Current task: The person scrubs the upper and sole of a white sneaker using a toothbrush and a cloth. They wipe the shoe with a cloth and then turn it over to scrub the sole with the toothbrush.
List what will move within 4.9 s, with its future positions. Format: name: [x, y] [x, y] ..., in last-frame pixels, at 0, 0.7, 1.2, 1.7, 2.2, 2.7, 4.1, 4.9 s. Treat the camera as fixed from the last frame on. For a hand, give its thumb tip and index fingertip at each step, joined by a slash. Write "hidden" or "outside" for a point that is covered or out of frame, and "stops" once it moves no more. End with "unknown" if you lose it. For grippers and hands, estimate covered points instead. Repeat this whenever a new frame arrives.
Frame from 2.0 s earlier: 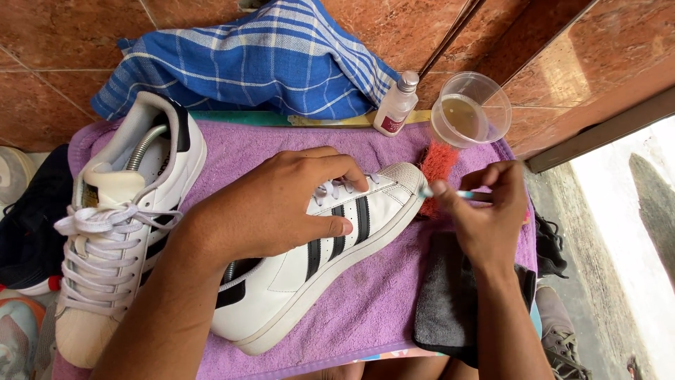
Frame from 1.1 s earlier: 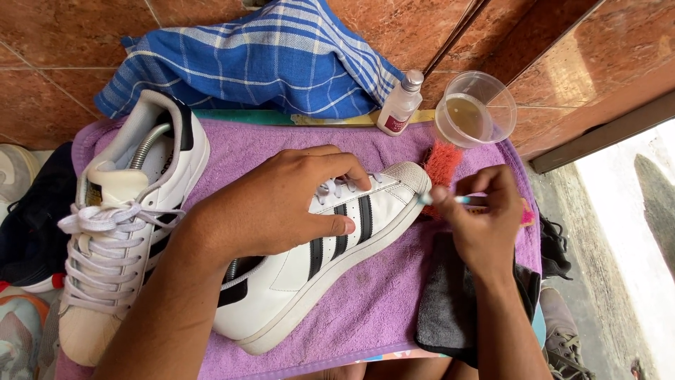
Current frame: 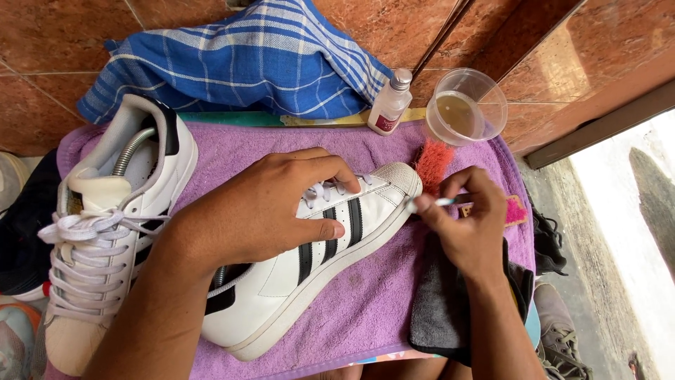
white and teal toothbrush: [451, 201] [447, 205] [459, 192] [457, 196] [443, 206] [446, 209] [420, 238] [441, 227]
right hand: [420, 193]/[449, 202] [416, 197]/[446, 202] [432, 181]/[457, 193] [428, 184]/[455, 196] [419, 198]/[444, 203] [404, 215]/[444, 213] [376, 243]/[428, 244] [394, 236]/[435, 238]

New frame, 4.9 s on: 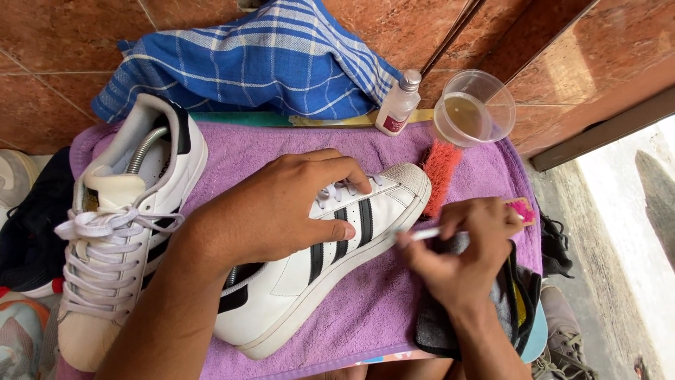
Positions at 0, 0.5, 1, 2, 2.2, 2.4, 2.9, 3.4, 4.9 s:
white and teal toothbrush: [448, 228] [459, 222] [437, 237] [364, 291] [354, 299] [342, 311] [328, 319] [348, 308] [364, 301]
left hand: [351, 236]/[367, 194] [350, 235]/[366, 194] [350, 234]/[366, 193] [354, 227]/[359, 177] stops
right hand: [401, 236]/[441, 240] [412, 220]/[454, 232] [381, 247]/[433, 252] [307, 311]/[355, 305] [300, 318]/[351, 309] [278, 330]/[338, 326] [271, 341]/[331, 336] [292, 326]/[349, 322] [314, 332]/[369, 314]

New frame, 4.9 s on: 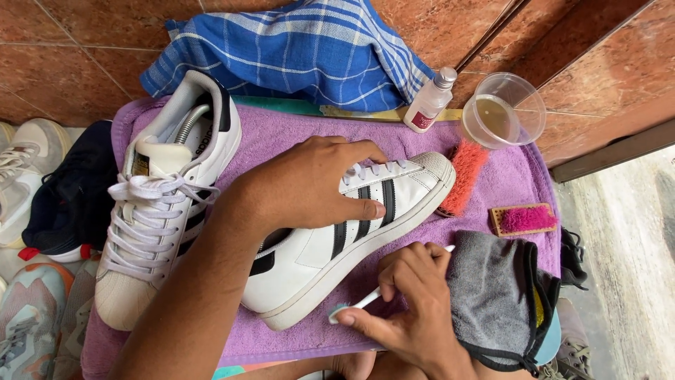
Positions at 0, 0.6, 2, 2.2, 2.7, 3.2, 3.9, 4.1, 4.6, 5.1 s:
white sneaker with black stripes: [343, 235] [342, 236] [344, 240] [344, 240] [344, 242] [346, 242] [344, 241] [344, 239] [343, 236] [347, 220]
gray and yellow cloth: [499, 298] [491, 285] [443, 247] [440, 254] [413, 279] [370, 306] [424, 287] [430, 259] [402, 283] [362, 299]
left hand: [380, 214]/[385, 168] [378, 216]/[388, 163] [381, 219]/[393, 175] [382, 218]/[391, 173] [382, 214]/[391, 167] [384, 215]/[392, 169] [383, 216]/[391, 173] [383, 215]/[390, 172] [379, 204]/[388, 165] [378, 181]/[382, 143]
right hand: [336, 313]/[390, 301] [439, 278]/[475, 250] [449, 220]/[458, 192] [435, 235]/[441, 207] [370, 276]/[371, 251] [327, 342]/[313, 313] [428, 279]/[425, 255] [414, 253]/[420, 232] [374, 305]/[353, 284] [310, 340]/[292, 322]

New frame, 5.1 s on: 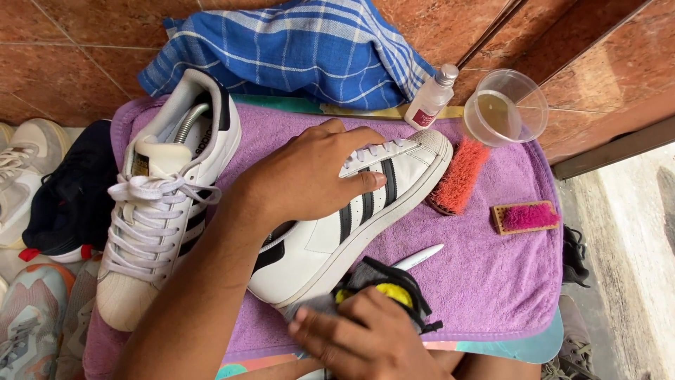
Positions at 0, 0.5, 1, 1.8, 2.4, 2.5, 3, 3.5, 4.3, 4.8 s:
white sneaker with black stripes: [348, 218] [350, 220] [350, 220] [348, 220] [350, 220] [350, 222] [347, 221] [344, 220] [382, 208] [347, 187]
gray and yellow cloth: [364, 299] [352, 290] [355, 282] [388, 321] [399, 290] [387, 272] [475, 307] [476, 319] [478, 311] [478, 311]
left hand: [378, 180]/[382, 141] [383, 183]/[388, 140] [383, 185]/[387, 142] [383, 185]/[385, 142] [385, 186]/[387, 143] [385, 186]/[386, 143] [380, 187]/[382, 143] [378, 218]/[382, 144] [354, 189]/[402, 140] [301, 113]/[360, 117]
right hand: [312, 339]/[293, 322] [307, 328]/[285, 305] [321, 329]/[294, 303] [383, 314]/[356, 290] [393, 263]/[393, 245] [379, 261]/[375, 241] [493, 272]/[463, 256] [462, 265]/[466, 262] [439, 202]/[489, 124] [419, 226]/[402, 218]

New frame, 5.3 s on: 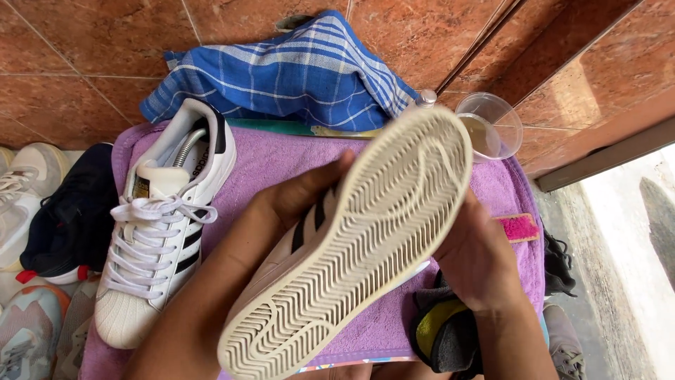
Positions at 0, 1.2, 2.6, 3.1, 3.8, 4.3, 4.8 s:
white sneaker with black stripes: [348, 241] [339, 190] [339, 216] [332, 229] [337, 226] stops
white and teal toothbrush: [406, 278] [406, 278] [501, 206] [511, 141] [512, 161] [509, 161] [504, 163]
left hand: [350, 156]/[385, 184] [265, 112]/[357, 131] [265, 184]/[319, 189] [276, 175]/[328, 181] [303, 154]/[362, 158] [303, 154]/[352, 150] [307, 155]/[347, 149]
right hand: [466, 223]/[417, 180] [372, 309]/[349, 302] [519, 231]/[527, 219] [518, 146]/[512, 137] [514, 179]/[511, 171] [512, 180]/[511, 176] [507, 187]/[505, 183]

